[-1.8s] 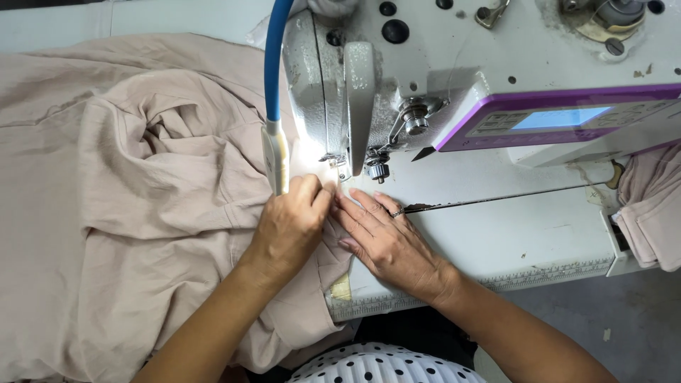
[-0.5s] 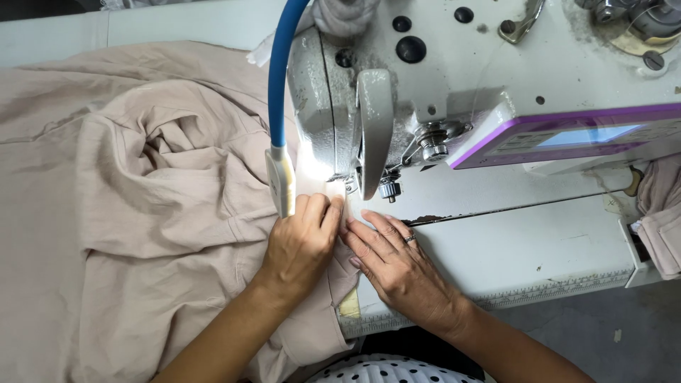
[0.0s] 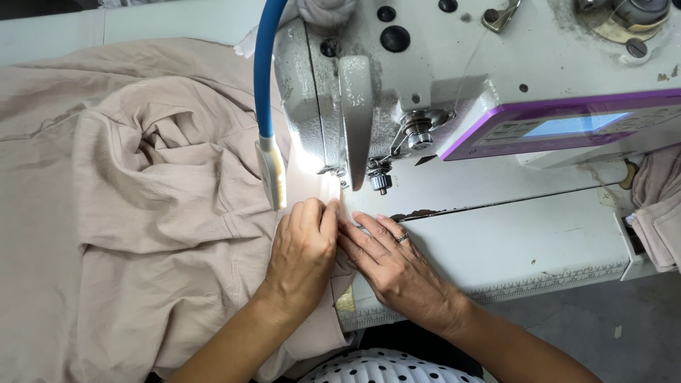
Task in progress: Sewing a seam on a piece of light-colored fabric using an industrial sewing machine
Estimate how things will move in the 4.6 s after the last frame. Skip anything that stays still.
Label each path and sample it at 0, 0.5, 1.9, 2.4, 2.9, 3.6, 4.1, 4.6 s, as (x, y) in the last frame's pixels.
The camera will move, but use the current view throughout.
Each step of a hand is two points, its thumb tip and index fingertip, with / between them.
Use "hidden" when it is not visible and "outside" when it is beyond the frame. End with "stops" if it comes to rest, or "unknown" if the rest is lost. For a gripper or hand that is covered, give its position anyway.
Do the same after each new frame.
left hand: (321, 211)/(332, 197) (325, 216)/(336, 202) (316, 215)/(327, 198) (322, 220)/(330, 207) (328, 219)/(330, 220) (322, 213)/(335, 202) (325, 209)/(333, 200) (331, 222)/(332, 209)
right hand: (375, 258)/(337, 234) (376, 262)/(341, 237) (318, 299)/(317, 245) (324, 302)/(324, 255) (328, 302)/(325, 259) (333, 295)/(330, 260) (329, 296)/(329, 259) (331, 286)/(329, 253)

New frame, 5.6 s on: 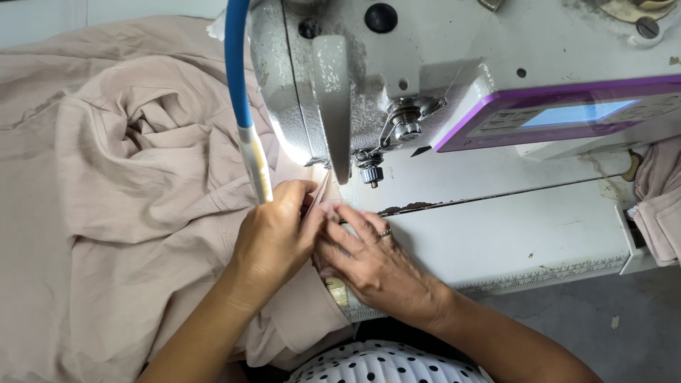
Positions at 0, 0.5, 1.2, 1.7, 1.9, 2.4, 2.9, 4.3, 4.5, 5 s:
left hand: (324, 205)/(312, 191) (310, 207)/(323, 186) (322, 219)/(329, 189) (318, 218)/(327, 192) (322, 210)/(326, 199) (323, 208)/(327, 198) (325, 205)/(324, 196) (322, 206)/(317, 215) (323, 205)/(318, 214) (324, 204)/(316, 221)
right hand: (321, 269)/(311, 237) (323, 288)/(316, 255) (327, 293)/(318, 271) (323, 294)/(319, 276) (342, 287)/(316, 273) (379, 264)/(364, 248) (478, 140)/(481, 138) (400, 180)/(384, 179) (407, 179)/(396, 179) (399, 186)/(389, 186)

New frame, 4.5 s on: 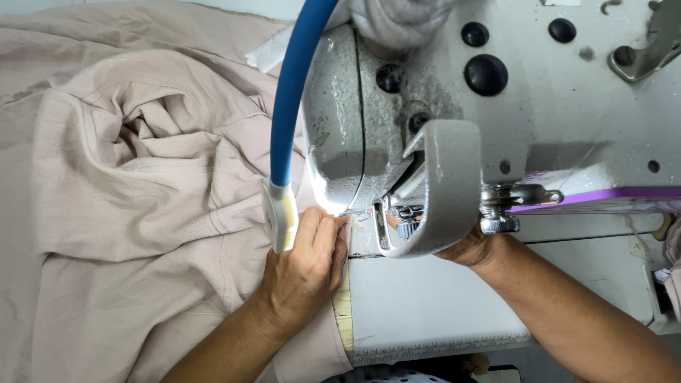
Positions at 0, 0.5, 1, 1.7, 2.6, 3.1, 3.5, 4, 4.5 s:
right hand: (419, 187)/(408, 188) (409, 194)/(401, 195) (412, 213)/(409, 215) (411, 226)/(421, 225) (397, 245)/(427, 226) (399, 235)/(399, 234) (407, 227)/(394, 239) (393, 209)/(414, 232) (409, 197)/(463, 209)

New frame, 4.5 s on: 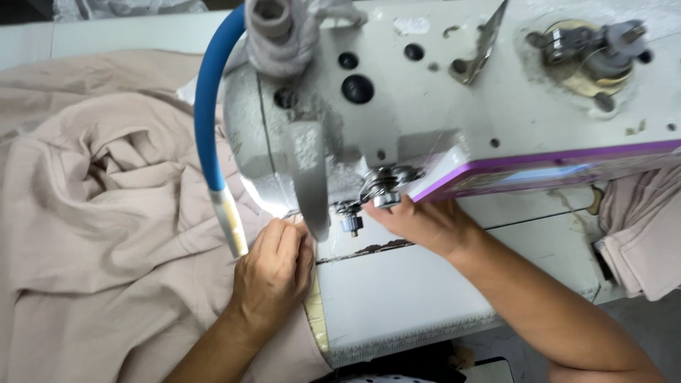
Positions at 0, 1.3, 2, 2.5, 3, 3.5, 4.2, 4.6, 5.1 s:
pale beige garment: (126, 245) (134, 245) (133, 246) (138, 245) (135, 239) (132, 239) (133, 243) (136, 242) (140, 237)
left hand: (304, 236)/(304, 239) (299, 245)/(310, 232) (302, 244)/(313, 228) (305, 239)/(307, 221) (302, 244)/(303, 234) (299, 242)/(291, 246) (295, 237)/(275, 260) (297, 235)/(282, 250) (300, 228)/(295, 234)
right hand: (372, 202)/(409, 204) (330, 259)/(325, 236) (327, 261)/(331, 237) (326, 271)/(321, 229) (330, 272)/(319, 227) (338, 260)/(330, 217) (346, 248)/(344, 208) (334, 266)/(335, 220) (334, 272)/(341, 224)

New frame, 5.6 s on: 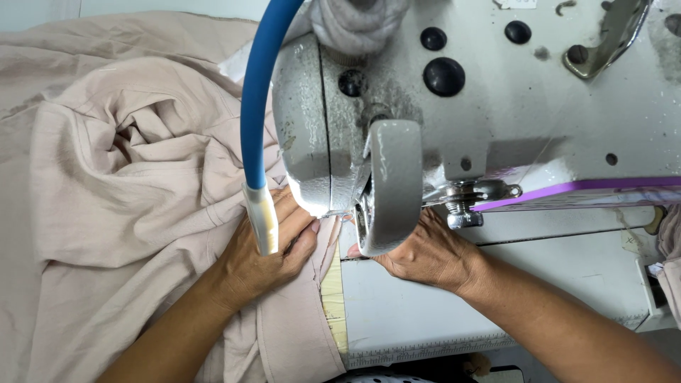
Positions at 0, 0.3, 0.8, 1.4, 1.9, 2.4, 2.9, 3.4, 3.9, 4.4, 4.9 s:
pale beige garment: (148, 217) (148, 215) (142, 218) (144, 218) (145, 214) (146, 209) (150, 208) (147, 211) (149, 216) (153, 225) (145, 240)
left hand: (321, 220)/(316, 226) (317, 227)/(322, 223) (315, 231)/(320, 224) (314, 226)/(315, 225) (314, 223)/(317, 215) (311, 219)/(310, 214) (311, 220)/(309, 212) (313, 226)/(312, 216) (318, 223)/(313, 217) (321, 300)/(316, 281) (317, 318)/(281, 307)
right hand: (351, 243)/(380, 230) (358, 233)/(386, 222) (407, 194)/(423, 189) (402, 200)/(417, 198) (400, 195)/(413, 195) (401, 192)/(411, 195) (412, 204)/(420, 210) (410, 200)/(417, 209) (393, 181)/(400, 194) (356, 250)/(375, 250) (329, 365)/(330, 342)

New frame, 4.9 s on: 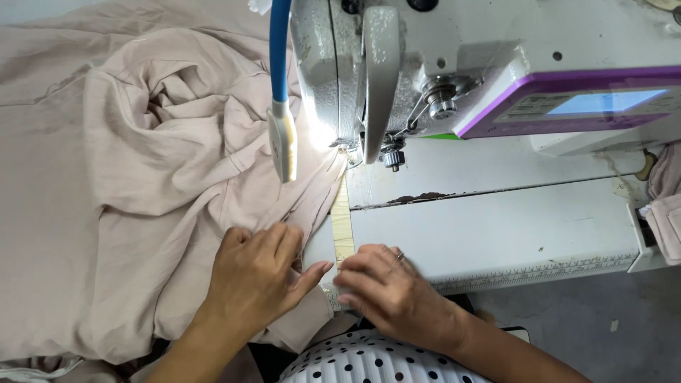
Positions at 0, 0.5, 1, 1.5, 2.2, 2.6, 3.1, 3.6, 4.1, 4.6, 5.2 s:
pale beige garment: (179, 183) (184, 196) (182, 198) (191, 192) (193, 191) (187, 182) (187, 172) (190, 169) (188, 176) (190, 169) (187, 165)
left hand: (327, 261)/(294, 249) (305, 225)/(299, 222) (330, 235)/(330, 238) (337, 234)/(331, 247) (341, 239)/(340, 237) (326, 244)/(343, 239) (344, 244)/(346, 236) (349, 225)/(350, 219) (348, 233)/(354, 222) (355, 231)/(356, 226) (348, 201)/(349, 204)
right hand: (338, 294)/(339, 276) (355, 288)/(343, 261) (318, 275)/(303, 265) (367, 185)/(355, 168) (360, 179)/(357, 186) (362, 183)/(353, 169) (391, 183)/(347, 163) (376, 170)/(358, 157) (370, 203)/(357, 181) (391, 202)/(356, 188) (384, 188)/(349, 171)

